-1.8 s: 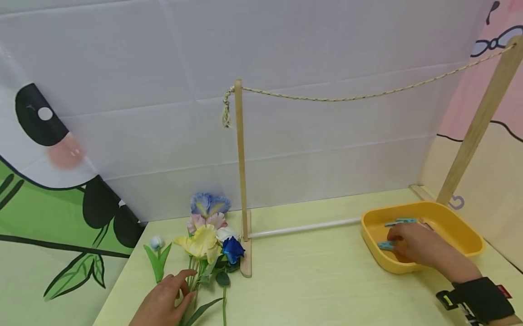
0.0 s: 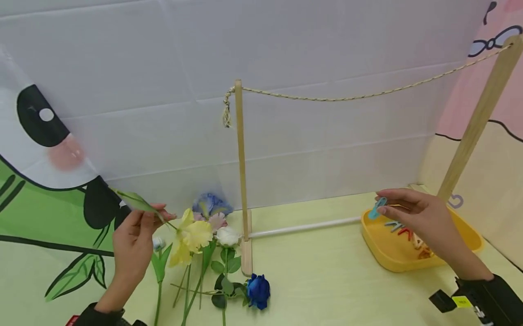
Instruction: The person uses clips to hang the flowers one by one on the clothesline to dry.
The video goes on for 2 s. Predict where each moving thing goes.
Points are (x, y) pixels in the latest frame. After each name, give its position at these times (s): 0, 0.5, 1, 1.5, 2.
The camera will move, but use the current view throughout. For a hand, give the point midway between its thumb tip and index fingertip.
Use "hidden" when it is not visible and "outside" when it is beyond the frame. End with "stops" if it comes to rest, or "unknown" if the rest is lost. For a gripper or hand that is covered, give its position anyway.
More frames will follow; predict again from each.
yellow artificial flower: (186, 234) (201, 245) (257, 227) (278, 208) (282, 193)
bright turquoise clip: (378, 208) (363, 201) (334, 153) (310, 109) (273, 84)
left hand: (154, 210) (186, 210) (250, 177) (266, 153) (269, 138)
right hand: (374, 204) (360, 193) (334, 144) (308, 94) (271, 66)

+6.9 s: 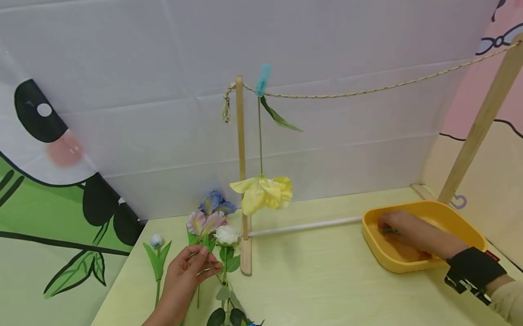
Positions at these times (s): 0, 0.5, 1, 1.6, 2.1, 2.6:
dark blue artificial rose: (230, 310) (239, 307) (274, 283) (298, 215) (300, 179) (292, 174)
grey-teal clip: (390, 230) (379, 217) (356, 197) (332, 129) (307, 78) (288, 83)
left hand: (203, 249) (240, 237) (276, 217) (296, 152) (295, 116) (285, 112)
right hand: (372, 233) (365, 219) (346, 200) (327, 122) (302, 66) (282, 70)

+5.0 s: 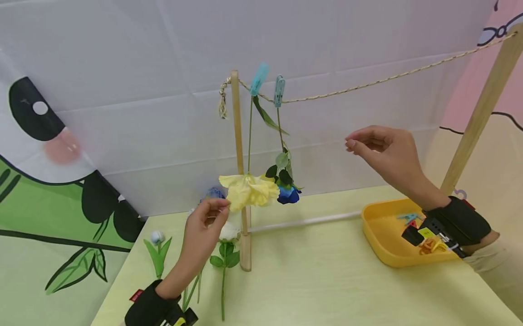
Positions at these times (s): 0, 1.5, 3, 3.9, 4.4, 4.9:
white artificial rose: (226, 254) (226, 252) (225, 268) (226, 275) (276, 266) (297, 264)
red clip: (412, 224) hidden (404, 232) (397, 230) (386, 210) (365, 194)

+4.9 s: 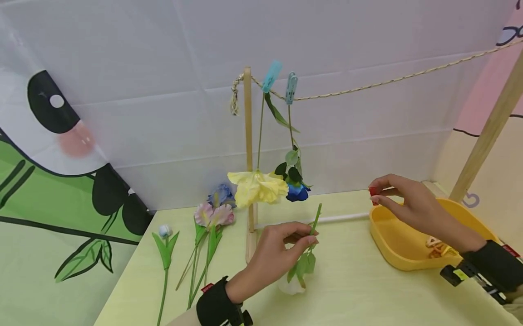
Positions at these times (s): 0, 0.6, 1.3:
white artificial rose: (304, 262) (323, 219) (323, 173)
red clip: (374, 195) (352, 151) (330, 88)
left hand: (308, 238) (318, 188) (316, 142)
right hand: (364, 197) (345, 148) (326, 77)

